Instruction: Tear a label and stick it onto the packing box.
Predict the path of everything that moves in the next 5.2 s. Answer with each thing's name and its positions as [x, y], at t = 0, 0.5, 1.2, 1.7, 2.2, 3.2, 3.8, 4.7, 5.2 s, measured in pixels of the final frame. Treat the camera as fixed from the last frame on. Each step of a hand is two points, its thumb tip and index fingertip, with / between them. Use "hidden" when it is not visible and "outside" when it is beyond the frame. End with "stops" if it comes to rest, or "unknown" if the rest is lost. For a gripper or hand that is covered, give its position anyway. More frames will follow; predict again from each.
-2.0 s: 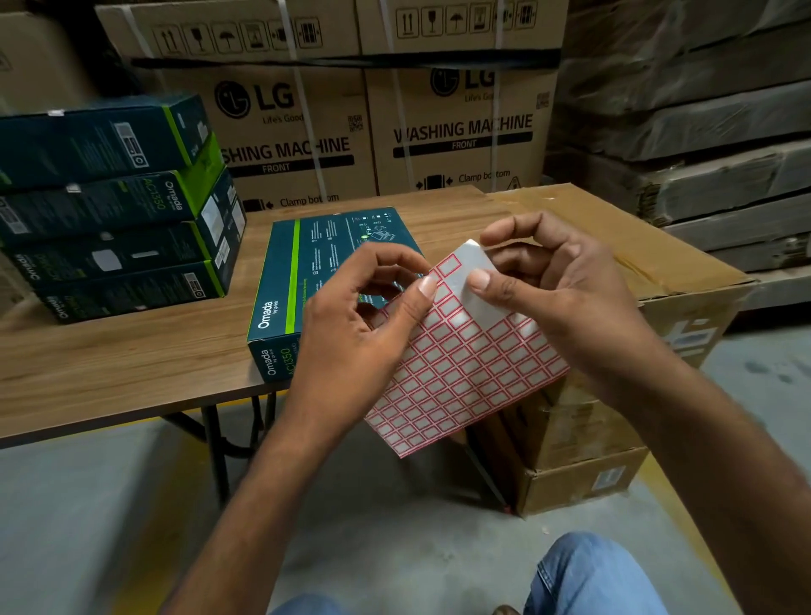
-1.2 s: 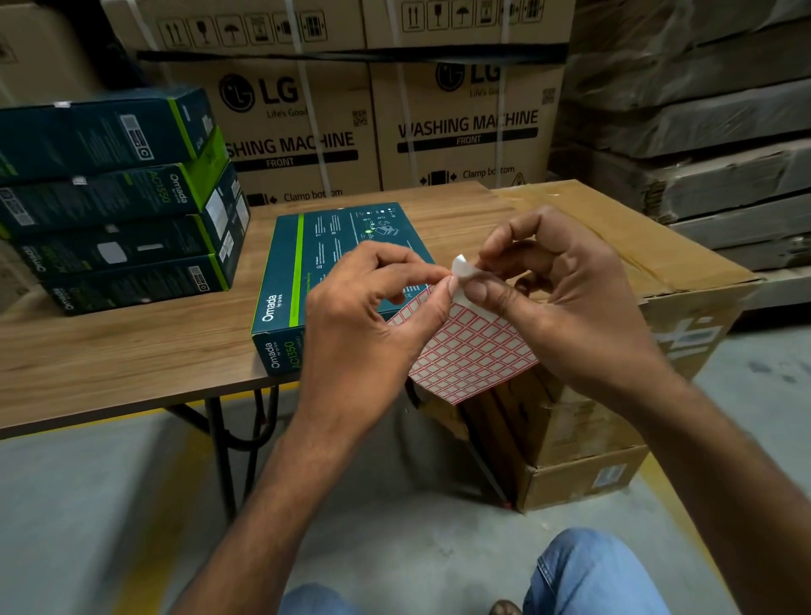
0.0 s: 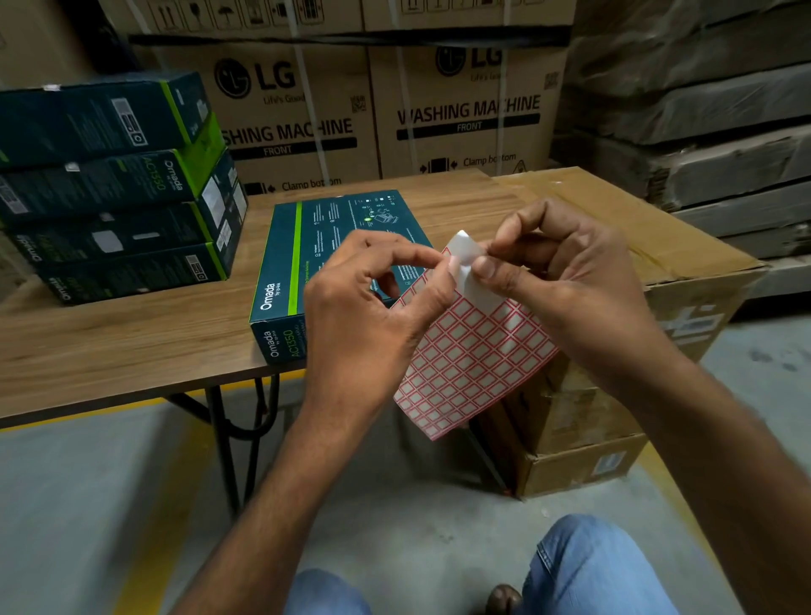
sheet of red-bordered labels: [469, 342] [475, 331] [500, 337] [530, 288] stops
small red-bordered label: [451, 259] [461, 258] [436, 251] [428, 215] [430, 216] [346, 269] [358, 294] [359, 306] [357, 295]
left hand: [454, 260]/[439, 249] [452, 262]/[443, 243] [435, 244]/[432, 246] [426, 210]/[424, 209] [425, 219]/[421, 215] [337, 271]/[333, 267] [349, 293]/[346, 285] [343, 313]/[347, 302] [343, 303]/[341, 291]
right hand: [477, 268]/[494, 247] [486, 264]/[499, 243] [524, 246]/[518, 232] [508, 221]/[499, 209] [485, 223]/[484, 214] [405, 299]/[399, 283] [385, 303]/[379, 282] [384, 305]/[387, 284] [384, 305]/[387, 284]

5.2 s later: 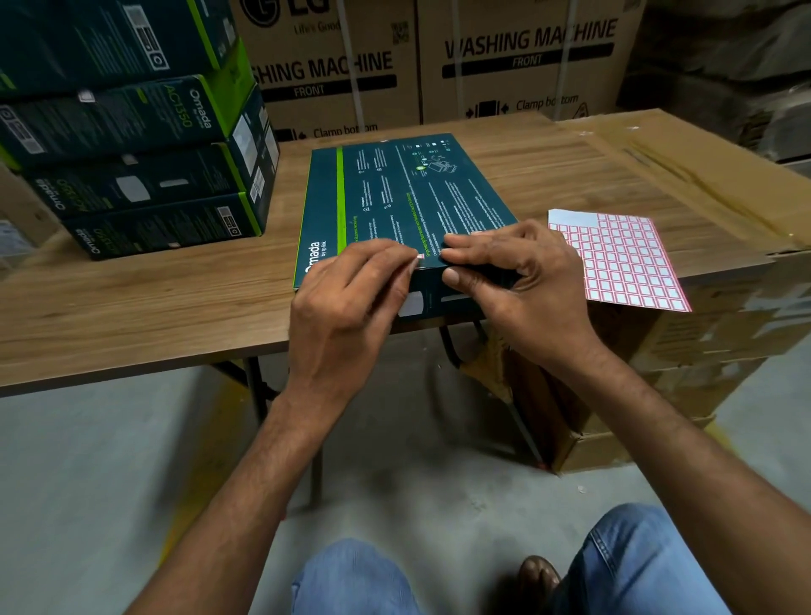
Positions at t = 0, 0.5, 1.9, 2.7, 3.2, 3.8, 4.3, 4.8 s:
small red-bordered label: [418, 259] [422, 266] [427, 274] [425, 272] stops
left hand: [403, 267]/[399, 253] [402, 282]/[402, 259] [394, 284]/[384, 258] [400, 285]/[388, 262] [401, 284]/[392, 262] [402, 285]/[390, 259] [399, 293]/[388, 256] [395, 296]/[381, 248]
right hand: [450, 271]/[454, 245] [452, 270]/[455, 245] [430, 268]/[434, 268] [436, 269]/[438, 263] [432, 266]/[433, 261] [428, 264]/[433, 262] [427, 260]/[435, 259] [428, 259]/[434, 255]

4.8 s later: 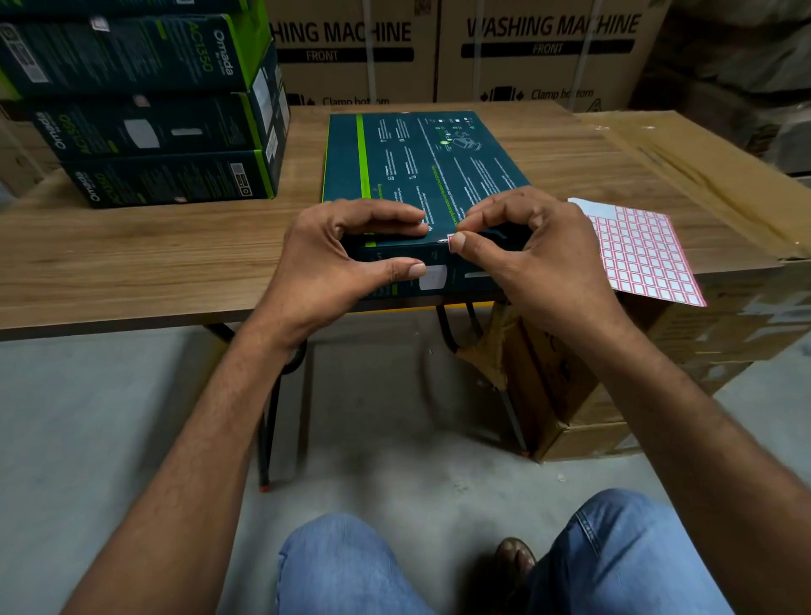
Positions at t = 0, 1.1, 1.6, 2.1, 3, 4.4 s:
right hand: [459, 231]/[465, 228] [462, 252]/[466, 226] [456, 242]/[461, 227] [465, 257]/[469, 215] [466, 234]/[467, 225] [460, 237]/[457, 225]

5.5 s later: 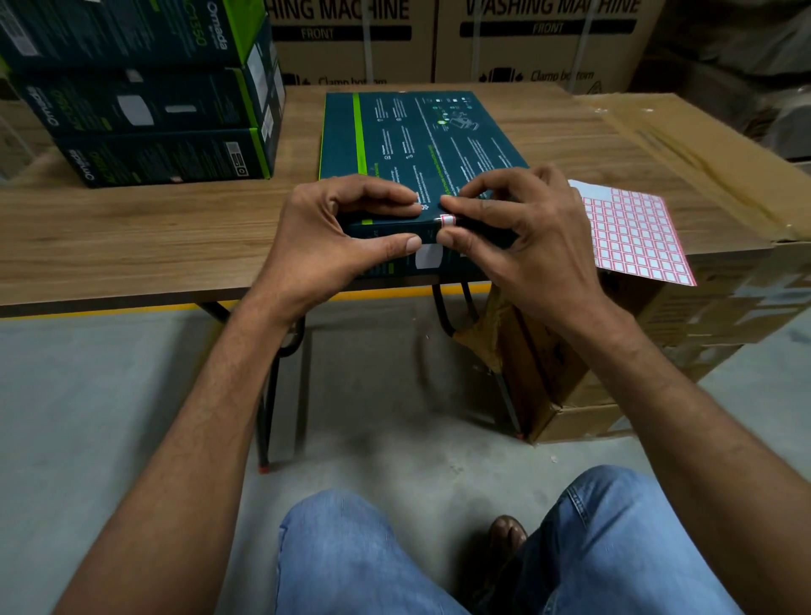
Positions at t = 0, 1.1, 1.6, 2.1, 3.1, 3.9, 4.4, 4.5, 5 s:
left hand: [416, 244]/[402, 200] [405, 246]/[394, 199] [406, 244]/[393, 200] [407, 244]/[394, 200] [408, 244]/[391, 201] [383, 229]/[384, 210] [388, 237]/[380, 208] stops
right hand: [450, 235]/[451, 194] [460, 247]/[448, 201] [457, 233]/[445, 196] [458, 233]/[459, 192] [453, 226]/[447, 203] [471, 228]/[466, 193] [456, 225]/[450, 201] [456, 224]/[451, 200] [457, 231]/[452, 204]

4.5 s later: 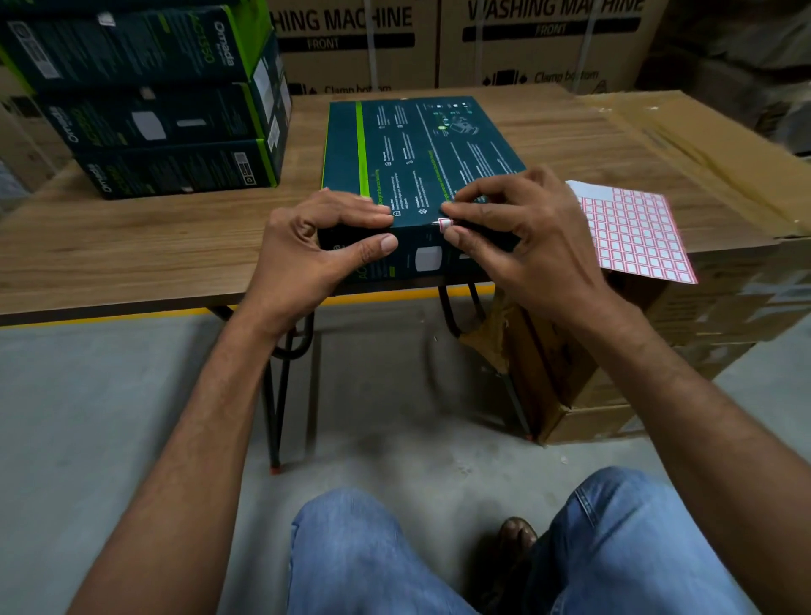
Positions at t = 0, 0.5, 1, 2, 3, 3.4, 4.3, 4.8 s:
small red-bordered label: [444, 224] [445, 227] [445, 223] [444, 223] [444, 225] [444, 225] [444, 225] [455, 56]
teal Omada product box: [421, 178] [421, 178] [421, 178] [421, 178] [421, 178] [421, 178] [426, 182] [439, 116]
left hand: [388, 241]/[380, 213] [389, 243]/[379, 216] [384, 238]/[381, 208] [395, 234]/[383, 207] [384, 239]/[380, 212] [387, 239]/[382, 210] [372, 210]/[349, 177] [322, 71]/[293, 38]
right hand: [454, 228]/[450, 204] [455, 234]/[450, 208] [499, 226]/[494, 194] [450, 230]/[446, 206] [490, 228]/[484, 194] [448, 232]/[439, 208] [489, 202]/[505, 172] [523, 173]/[585, 26]

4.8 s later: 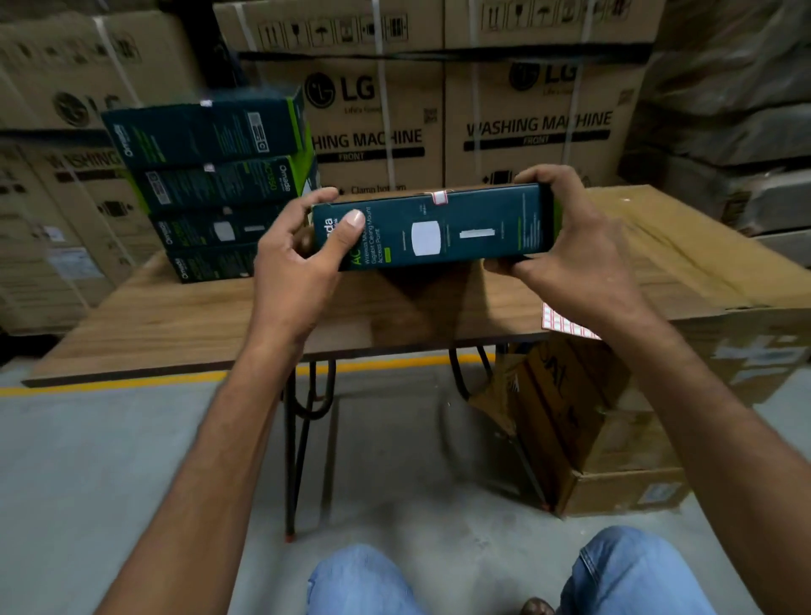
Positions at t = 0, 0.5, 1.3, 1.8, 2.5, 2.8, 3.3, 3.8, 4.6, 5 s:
small red-bordered label: [440, 198] [438, 60] hidden hidden hidden hidden hidden hidden hidden hidden
teal Omada product box: [433, 228] [429, 138] [428, 184] [442, 212] [426, 191] [431, 206] [435, 182] [438, 175] [430, 178] [430, 184]
left hand: [355, 213]/[338, 191] [358, 218]/[319, 150] [333, 112]/[338, 138] [335, 156]/[344, 179] [334, 187]/[346, 194] [338, 179]/[348, 192] [293, 68]/[366, 135] [386, 185]/[348, 71] [386, 191]/[356, 90] [385, 204]/[358, 101]
right hand: [493, 266]/[524, 178] [511, 162]/[565, 33] [507, 161]/[516, 142] [520, 162]/[508, 191] [504, 159]/[480, 192] [511, 171]/[485, 194] [549, 62]/[533, 86] [487, 151]/[482, 122] [474, 181]/[473, 145] [467, 159]/[476, 96]

